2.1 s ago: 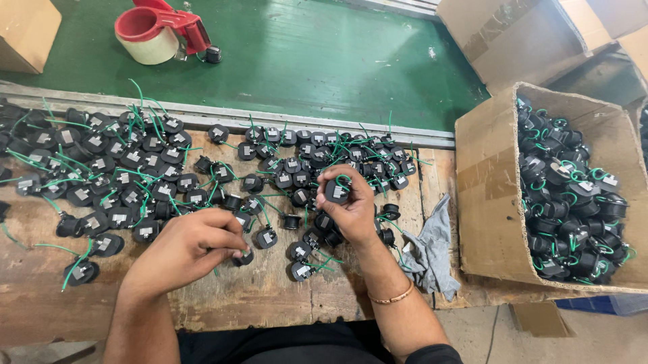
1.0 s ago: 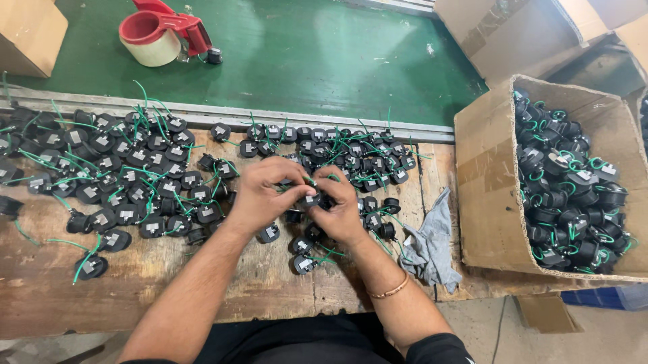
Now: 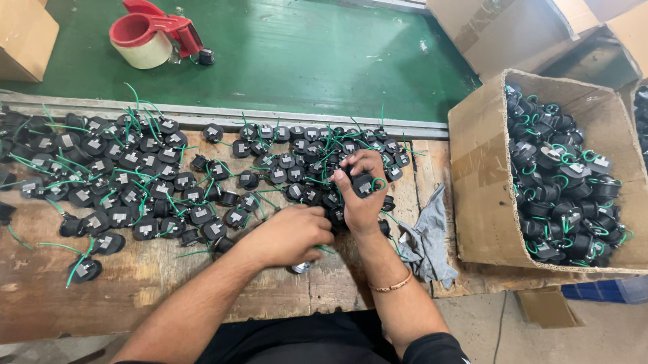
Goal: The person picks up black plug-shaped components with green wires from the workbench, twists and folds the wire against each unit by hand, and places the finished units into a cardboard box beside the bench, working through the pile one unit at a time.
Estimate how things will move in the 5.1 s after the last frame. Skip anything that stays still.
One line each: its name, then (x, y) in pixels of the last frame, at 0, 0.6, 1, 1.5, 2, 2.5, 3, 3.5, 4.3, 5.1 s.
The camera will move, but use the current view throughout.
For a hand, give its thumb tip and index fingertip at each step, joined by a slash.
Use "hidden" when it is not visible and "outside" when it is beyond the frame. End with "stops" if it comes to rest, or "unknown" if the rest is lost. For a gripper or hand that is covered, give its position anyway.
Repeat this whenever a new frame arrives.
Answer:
black plug unit with green wire: (362, 185) (362, 186) (330, 206) (327, 209) (319, 210) (318, 212) (312, 218) (337, 197) (375, 166) (339, 195)
black plug unit with green wire: (293, 229) (290, 212) (311, 192) (305, 203) (303, 200) (308, 195) (313, 191) (318, 186) (355, 172) (321, 180)
black plug unit with green wire: (299, 266) (299, 266) (299, 266) (299, 266) (299, 266) (299, 266) (299, 266) (299, 266) (312, 240) (308, 202)
left hand: (317, 263)/(323, 245) (288, 174)/(289, 164) (298, 194)/(298, 181) (292, 188)/(292, 176) (304, 190)/(293, 186) (307, 209)/(318, 199) (316, 211)/(309, 194) (320, 207)/(299, 204) (317, 241)/(318, 229) (294, 188)/(297, 180)
right hand: (336, 172)/(352, 174) (335, 173)/(346, 171) (301, 216)/(302, 174) (297, 222)/(303, 191) (297, 210)/(308, 183) (294, 222)/(301, 180) (296, 226)/(291, 195) (310, 200)/(318, 173) (378, 177)/(374, 152) (322, 196)/(316, 167)

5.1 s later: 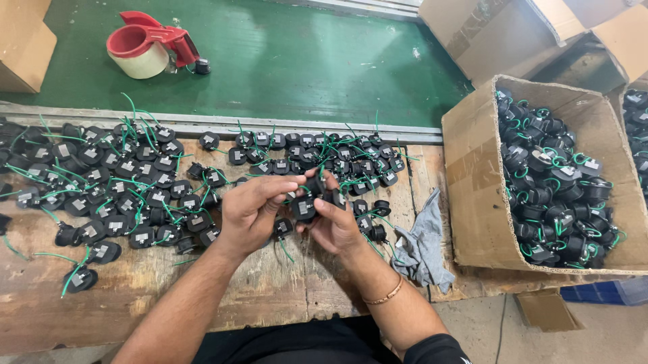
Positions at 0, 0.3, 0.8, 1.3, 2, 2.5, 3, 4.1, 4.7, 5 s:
black plug unit with green wire: (335, 200) (338, 201) (341, 198) (500, 220) hidden hidden hidden hidden hidden hidden
black plug unit with green wire: (318, 186) (322, 189) (324, 187) (489, 198) hidden hidden hidden hidden hidden hidden
black plug unit with green wire: (303, 208) (306, 206) (305, 200) (456, 204) hidden hidden hidden hidden hidden hidden
black plug unit with green wire: (282, 227) (282, 227) (282, 227) (282, 227) (282, 227) (282, 227) (274, 233) (296, 214) (299, 208) (321, 188)
left hand: (290, 194)/(293, 187) (298, 201)/(292, 195) (302, 202)/(284, 189) (300, 202)/(291, 184) (301, 198)/(296, 181) (304, 190)/(302, 177) (271, 246)/(293, 239) (293, 202)/(303, 194) (301, 198)/(289, 188) (290, 204)/(276, 193)
right hand: (318, 202)/(312, 173) (318, 202)/(318, 176) (320, 199)/(323, 172) (476, 211)/(497, 178) (568, 106)/(597, 84) (592, 107)/(596, 106) (305, 189)/(305, 182) (286, 225)/(287, 205) (287, 209)/(290, 191) (306, 191)/(312, 167)

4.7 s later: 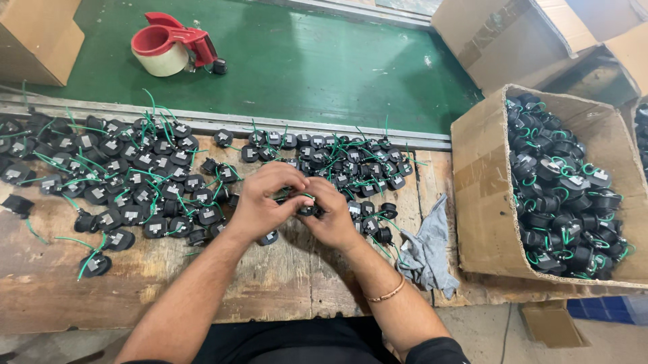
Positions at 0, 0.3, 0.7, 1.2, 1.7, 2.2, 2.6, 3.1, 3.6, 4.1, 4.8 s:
black plug unit with green wire: (307, 207) (329, 189) (332, 189) (326, 191) (330, 199) (320, 204) (317, 206) (337, 188) (337, 192) hidden hidden
black plug unit with green wire: hidden hidden hidden (273, 169) (313, 187) (301, 202) (297, 205) (351, 178) (343, 189) (319, 211) (321, 208)
left hand: (308, 198)/(297, 188) (297, 205)/(284, 193) (290, 209)/(278, 197) (288, 183)/(276, 162) (292, 188)/(294, 176) (279, 186)/(293, 179) (296, 196)/(286, 183) (303, 195)/(291, 180) (299, 200)/(300, 194) (288, 190)/(294, 185) (295, 198)/(301, 189)
right hand: (294, 209)/(298, 191) (314, 192)/(321, 168) (314, 190)/(321, 165) (308, 198)/(313, 173) (311, 203)/(309, 179) (301, 217)/(303, 191) (294, 214)/(303, 193) (328, 185)/(349, 158) (324, 186)/(326, 177) (296, 224)/(299, 186) (292, 220)/(303, 192)

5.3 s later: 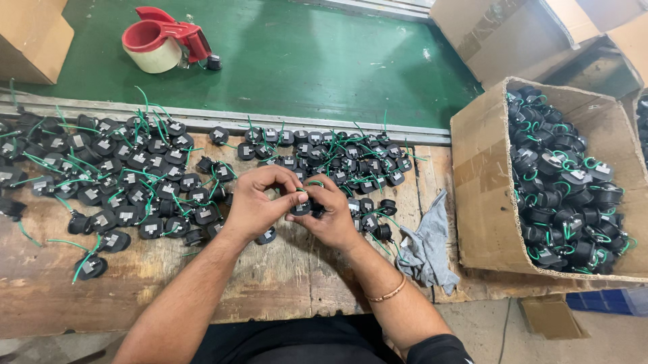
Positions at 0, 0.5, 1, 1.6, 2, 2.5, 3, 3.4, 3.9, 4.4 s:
black plug unit with green wire: (301, 205) (306, 212) (274, 240) (316, 207) (320, 207) (329, 203) (320, 212) (323, 212) stops
black plug unit with green wire: (264, 236) (264, 236) (261, 238) (294, 207) (297, 204) (310, 193) (300, 204) (302, 202) stops
left hand: (304, 197)/(293, 194) (258, 164)/(255, 168) (261, 166)/(258, 170) (297, 184)/(298, 173) (289, 186)/(285, 182) (296, 191)/(300, 180) (302, 195)/(293, 189) (299, 192)/(295, 186) (292, 199)/(296, 197) (300, 194)/(302, 189)
right hand: (287, 219)/(297, 192) (279, 221)/(292, 209) (260, 250)/(267, 224) (293, 215)/(292, 198) (299, 217)/(290, 193) (300, 209)/(308, 184) (289, 215)/(306, 193) (291, 214)/(310, 191) stops

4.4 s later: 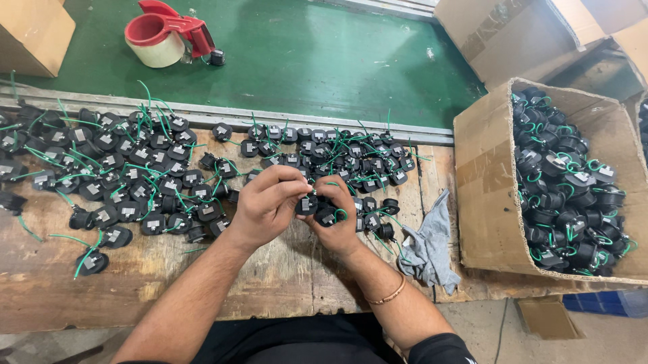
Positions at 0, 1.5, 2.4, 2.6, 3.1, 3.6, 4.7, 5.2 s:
black plug unit with green wire: hidden hidden (445, 172) (549, 160) hidden hidden hidden hidden
black plug unit with green wire: hidden hidden (439, 174) (539, 167) hidden hidden hidden hidden
black plug unit with green wire: (326, 215) (319, 206) (467, 191) (568, 189) hidden hidden hidden hidden
black plug unit with green wire: (307, 204) (306, 194) (426, 189) (564, 163) hidden hidden hidden hidden
black plug unit with green wire: (301, 197) (301, 197) (301, 197) (301, 197) (301, 197) (303, 197) (314, 204) (310, 208)
left hand: (302, 192)/(305, 187) (294, 193)/(304, 184) (298, 191)/(302, 181) (300, 193)/(302, 184) (304, 186)/(304, 177) (301, 210)/(306, 190) (303, 188)/(300, 172) (302, 194)/(309, 176)
right hand: (298, 213)/(314, 192) (303, 204)/(310, 178) (455, 188)/(457, 156) (521, 162)/(551, 138) (599, 94)/(625, 83) (394, 191)/(406, 177) (302, 218)/(302, 198) (301, 225)/(300, 202)

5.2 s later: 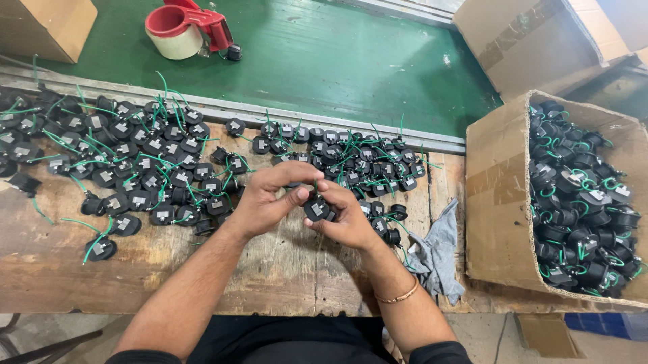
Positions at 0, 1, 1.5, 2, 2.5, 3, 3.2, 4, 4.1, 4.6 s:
black plug unit with green wire: (317, 208) (336, 195) (344, 194) (324, 201) (339, 200) (331, 206) (331, 202) (334, 185) (334, 186) hidden
black plug unit with green wire: hidden (312, 176) (309, 178) (303, 199) (327, 192) (317, 201) (330, 198) (348, 185) (348, 186) (320, 217)
black plug unit with green wire: hidden hidden (298, 160) (298, 160) hidden hidden hidden (291, 164) (288, 163) (308, 208)
left hand: (310, 194)/(318, 177) (310, 181)/(308, 168) (300, 190)/(303, 184) (300, 180)/(299, 172) (312, 193)/(317, 181) (318, 190)/(307, 184) (314, 185)/(304, 173) (279, 161)/(279, 156) (282, 160)/(279, 154) (303, 185)/(299, 183)
right hand: (307, 224)/(307, 202) (314, 197)/(328, 183) (324, 192)/(347, 161) (305, 204)/(310, 172) (308, 200)/(320, 180) (305, 206)/(315, 186) (310, 200)/(328, 185) (330, 182)/(333, 165) (329, 181)/(333, 164) (293, 226)/(295, 191)

